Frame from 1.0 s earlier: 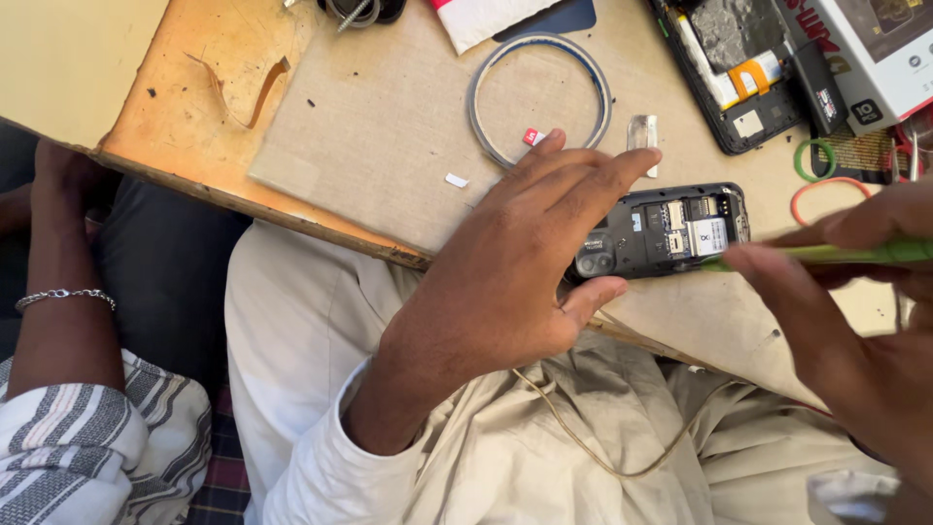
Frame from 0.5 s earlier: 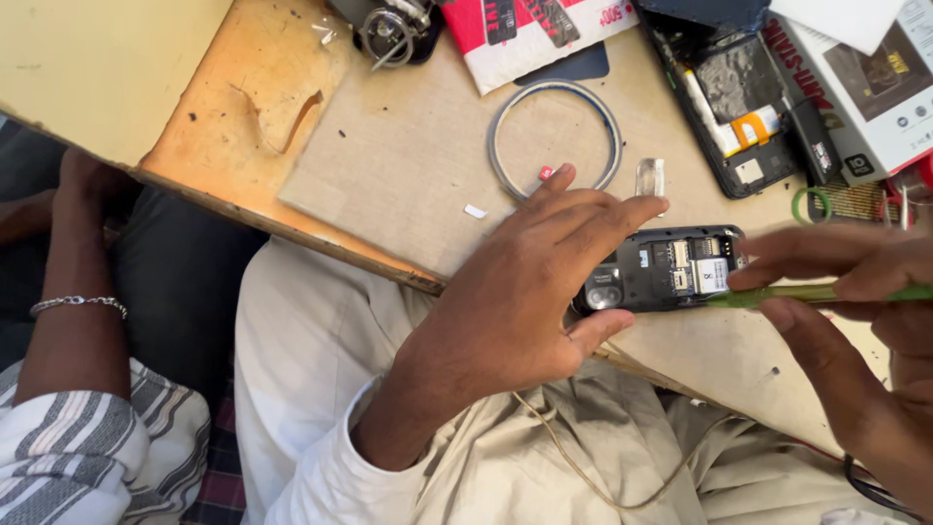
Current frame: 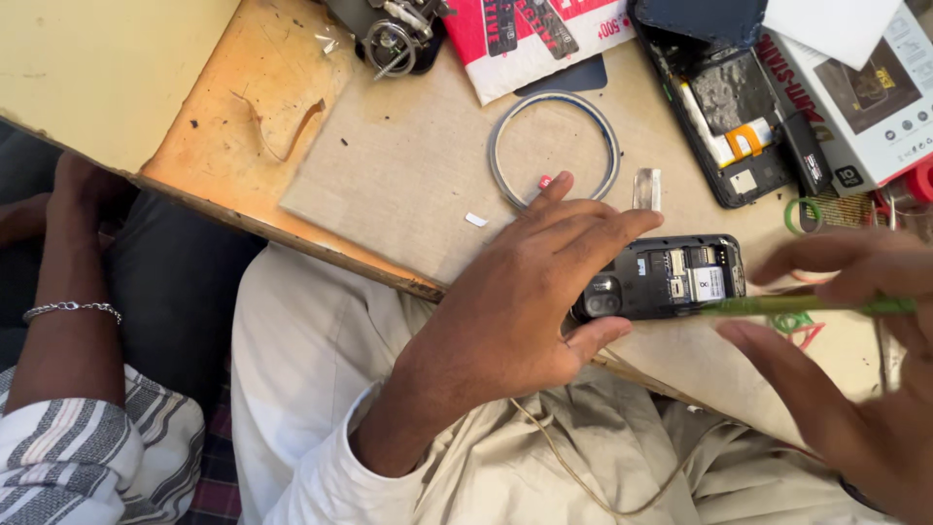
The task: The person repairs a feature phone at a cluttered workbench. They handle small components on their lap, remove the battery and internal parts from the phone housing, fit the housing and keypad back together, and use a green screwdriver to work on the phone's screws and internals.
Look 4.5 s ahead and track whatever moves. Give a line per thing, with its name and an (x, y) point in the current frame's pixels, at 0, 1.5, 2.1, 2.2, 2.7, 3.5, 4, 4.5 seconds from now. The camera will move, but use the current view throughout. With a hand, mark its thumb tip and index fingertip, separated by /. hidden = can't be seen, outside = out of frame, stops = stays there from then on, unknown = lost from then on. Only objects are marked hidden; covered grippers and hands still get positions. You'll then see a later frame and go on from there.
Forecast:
green screwdriver: (809, 305) outside outside outside outside outside (771, 221) (703, 213)
left hand: (622, 339)/(655, 214) (703, 214)/(756, 159) (730, 191)/(748, 208) (722, 193)/(727, 206) (753, 254)/(747, 229) (715, 298)/(713, 267) (580, 325)/(561, 218) (596, 342)/(564, 152)
right hand: (742, 335)/(811, 296) outside outside outside outside outside (720, 244)/(773, 172) (658, 233)/(701, 170)

